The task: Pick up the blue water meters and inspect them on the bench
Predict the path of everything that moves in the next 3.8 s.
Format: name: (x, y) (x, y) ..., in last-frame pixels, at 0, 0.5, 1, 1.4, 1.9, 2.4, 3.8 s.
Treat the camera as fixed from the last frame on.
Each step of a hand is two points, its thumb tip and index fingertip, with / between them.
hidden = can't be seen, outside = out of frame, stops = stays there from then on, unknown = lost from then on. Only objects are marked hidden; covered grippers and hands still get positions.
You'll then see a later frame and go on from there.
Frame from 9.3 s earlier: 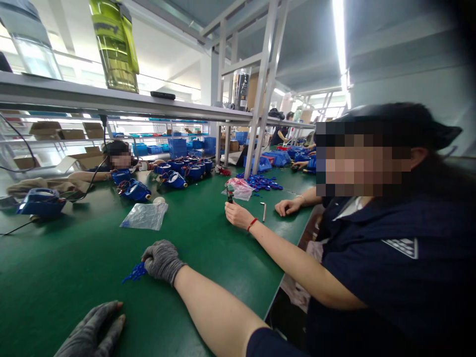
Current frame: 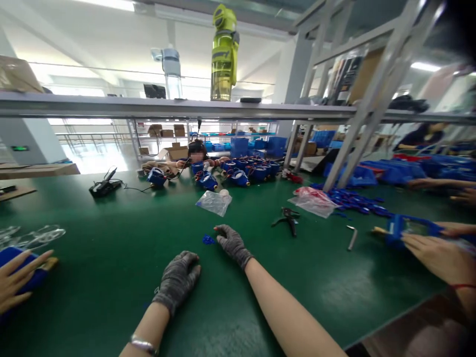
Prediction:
right hand: (220, 237)/(217, 228) (218, 241)/(218, 237) (218, 240)/(218, 238) (222, 240)/(213, 235) (221, 240)/(213, 234) (218, 242)/(210, 237) (215, 242)/(208, 238)

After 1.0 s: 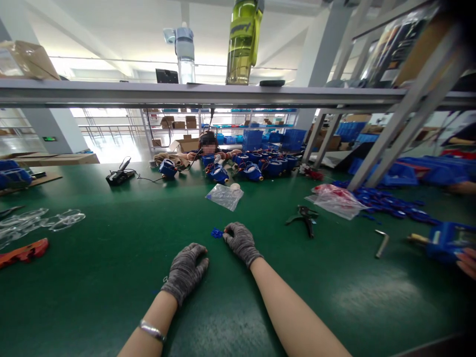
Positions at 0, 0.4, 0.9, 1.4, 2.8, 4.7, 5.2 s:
right hand: (226, 235)/(227, 232) (231, 235)/(222, 230) (230, 235)/(222, 228) (226, 236)/(219, 232) (224, 237)/(216, 231) (219, 241)/(214, 235) (219, 241)/(214, 234)

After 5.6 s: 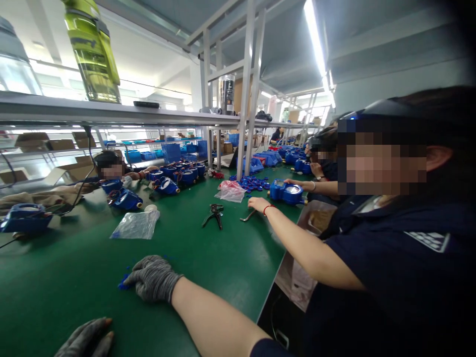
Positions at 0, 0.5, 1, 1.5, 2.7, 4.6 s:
right hand: (134, 286)/(126, 282) (140, 280)/(130, 277) (141, 277)/(130, 277) (141, 277)/(131, 274) (150, 257)/(144, 251) (147, 260)/(142, 256)

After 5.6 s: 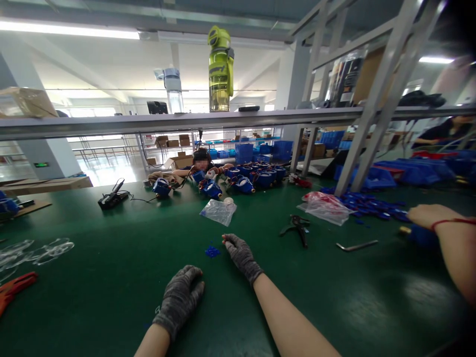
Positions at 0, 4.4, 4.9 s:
blue water meter: (427, 236) (427, 236) (280, 246)
right hand: (226, 242)/(223, 237) (240, 259)/(235, 242) (306, 248)/(292, 249)

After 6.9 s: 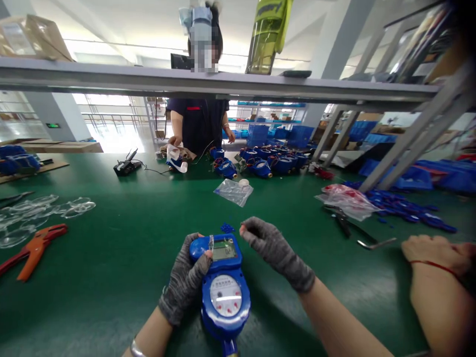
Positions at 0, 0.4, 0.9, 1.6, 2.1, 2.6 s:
right hand: (240, 230)/(240, 230) (245, 271)/(246, 274) (249, 288)/(241, 281) (245, 233)/(242, 230) (241, 233)/(241, 234) (242, 236)/(242, 236)

